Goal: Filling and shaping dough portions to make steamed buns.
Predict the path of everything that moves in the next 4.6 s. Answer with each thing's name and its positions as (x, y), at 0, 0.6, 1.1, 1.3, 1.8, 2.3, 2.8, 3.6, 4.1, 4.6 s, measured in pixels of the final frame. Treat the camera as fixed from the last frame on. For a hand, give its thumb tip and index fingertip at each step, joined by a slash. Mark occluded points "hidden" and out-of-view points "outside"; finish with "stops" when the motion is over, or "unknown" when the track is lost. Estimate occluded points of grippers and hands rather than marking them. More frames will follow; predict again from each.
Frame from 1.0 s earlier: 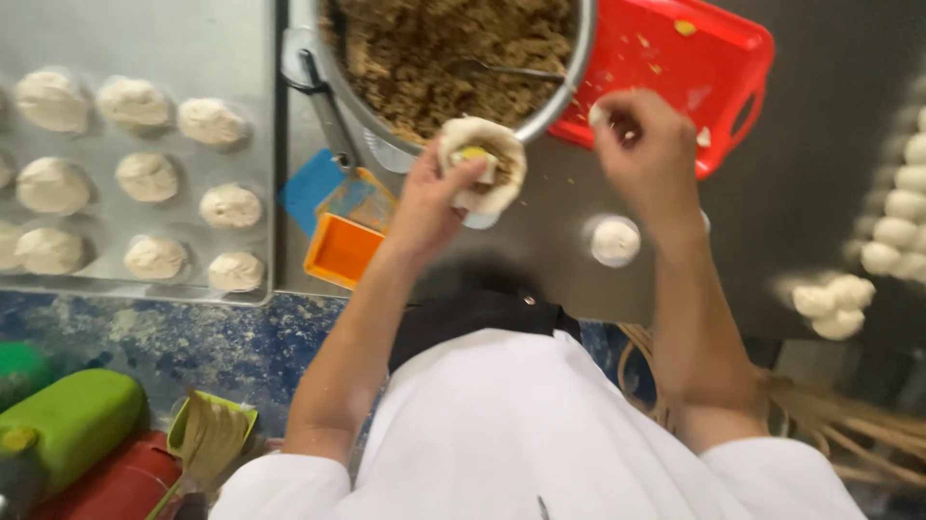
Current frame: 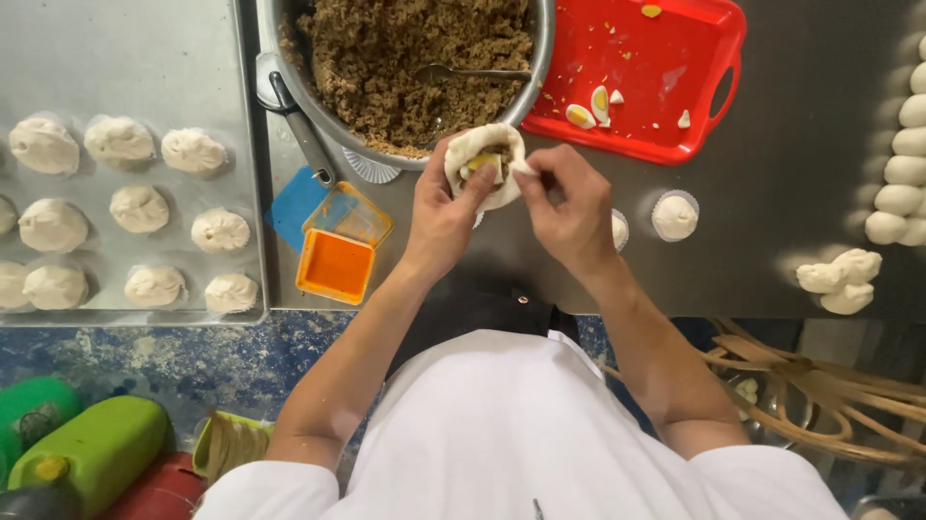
filled dough bun: (485, 165) (511, 193) (516, 194) (513, 166) (517, 170) (509, 191) (510, 204) (503, 193) (502, 172) (469, 191)
left hand: (488, 168)/(483, 137) (508, 189)/(519, 162) (503, 204)/(524, 160) (490, 197)/(477, 128) (494, 187)/(506, 144) (486, 203)/(509, 151) (482, 174)/(537, 171) (468, 154)/(523, 161) (468, 150)/(495, 137) (419, 199)/(449, 209)
right hand: (521, 175)/(530, 164) (535, 201)/(541, 167) (525, 211)/(522, 179) (531, 195)/(531, 178) (527, 191)/(531, 160) (539, 197)/(548, 175) (532, 207)/(536, 186) (521, 195)/(526, 175) (500, 208)/(508, 148) (477, 210)/(458, 183)

